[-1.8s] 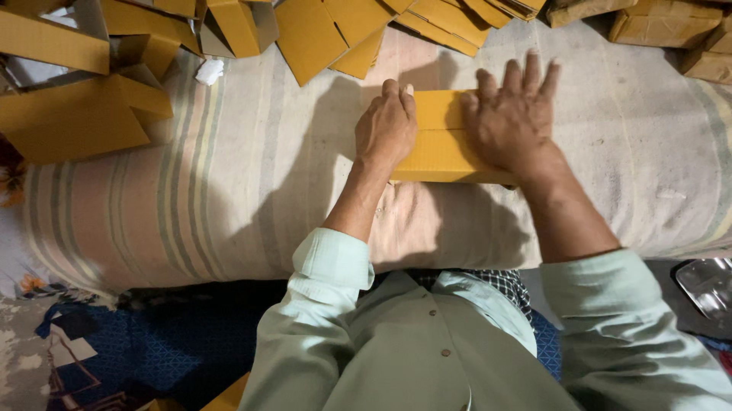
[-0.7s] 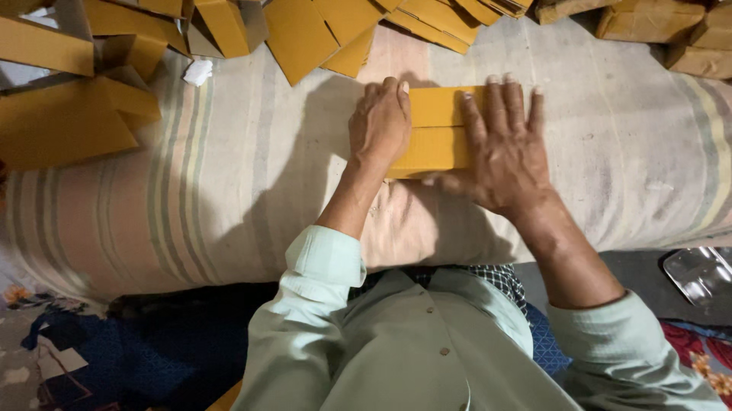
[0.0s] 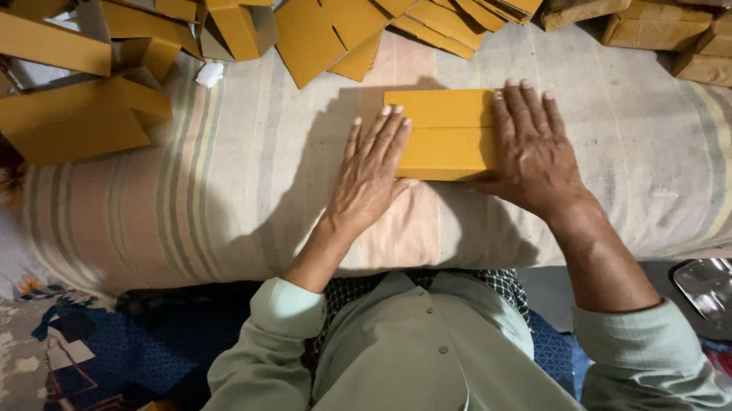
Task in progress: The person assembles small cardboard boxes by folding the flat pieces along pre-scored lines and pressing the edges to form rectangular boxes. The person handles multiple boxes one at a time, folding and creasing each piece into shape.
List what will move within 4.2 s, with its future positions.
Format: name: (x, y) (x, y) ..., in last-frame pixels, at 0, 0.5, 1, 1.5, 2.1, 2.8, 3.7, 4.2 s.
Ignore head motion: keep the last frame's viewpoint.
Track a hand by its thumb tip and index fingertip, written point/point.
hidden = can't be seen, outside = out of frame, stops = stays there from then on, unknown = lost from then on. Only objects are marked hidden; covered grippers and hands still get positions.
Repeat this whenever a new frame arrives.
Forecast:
left hand: (417, 182)/(407, 116) (425, 160)/(438, 112) (466, 175)/(438, 109) (403, 167)/(409, 117) (428, 172)/(423, 117) (433, 104)/(420, 94) (425, 87)/(412, 89) (426, 96)/(423, 92)
right hand: (461, 192)/(495, 89) (457, 184)/(471, 103) (457, 181)/(486, 108) (466, 183)/(483, 110) (470, 176)/(485, 111) (459, 158)/(473, 113) (465, 80)/(489, 93) (449, 95)/(466, 112)

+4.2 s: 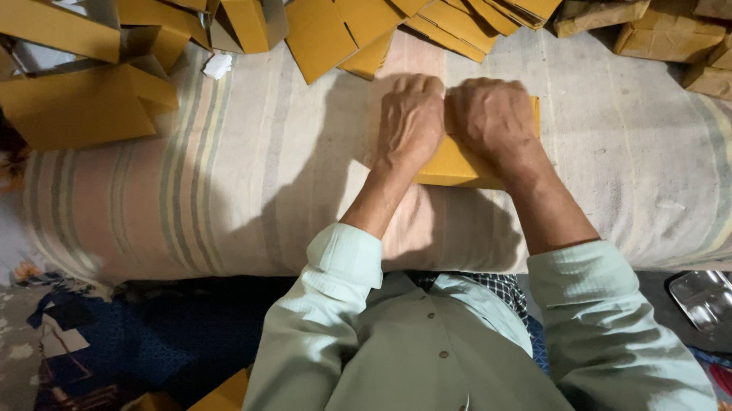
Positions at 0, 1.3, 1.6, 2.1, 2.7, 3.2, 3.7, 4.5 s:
left hand: (436, 97)/(433, 93) (442, 93)/(428, 95) (443, 95)/(427, 98) (442, 90)/(426, 90) (441, 89)/(426, 97) (440, 93)/(427, 98) (498, 163)/(485, 102) (441, 193)/(431, 103)
right hand: (459, 97)/(475, 115) (461, 100)/(480, 113) (458, 96)/(483, 116) (485, 83)/(502, 112) (414, 183)/(454, 107) (475, 188)/(502, 111) (481, 188)/(516, 109) (487, 198)/(520, 109)

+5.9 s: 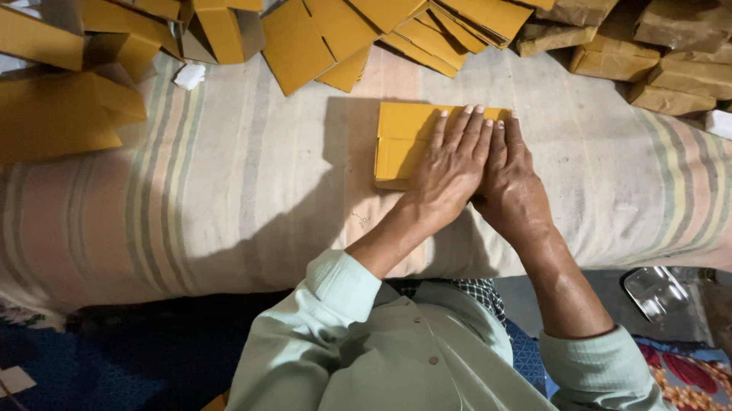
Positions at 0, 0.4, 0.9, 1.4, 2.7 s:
left hand: (470, 163)/(489, 116) (419, 198)/(409, 112) (449, 126)/(415, 92) (482, 109)/(462, 124) (408, 124)/(397, 101)
right hand: (472, 195)/(494, 124) (472, 200)/(500, 124) (461, 203)/(500, 124) (465, 204)/(508, 126) (417, 125)/(434, 105)

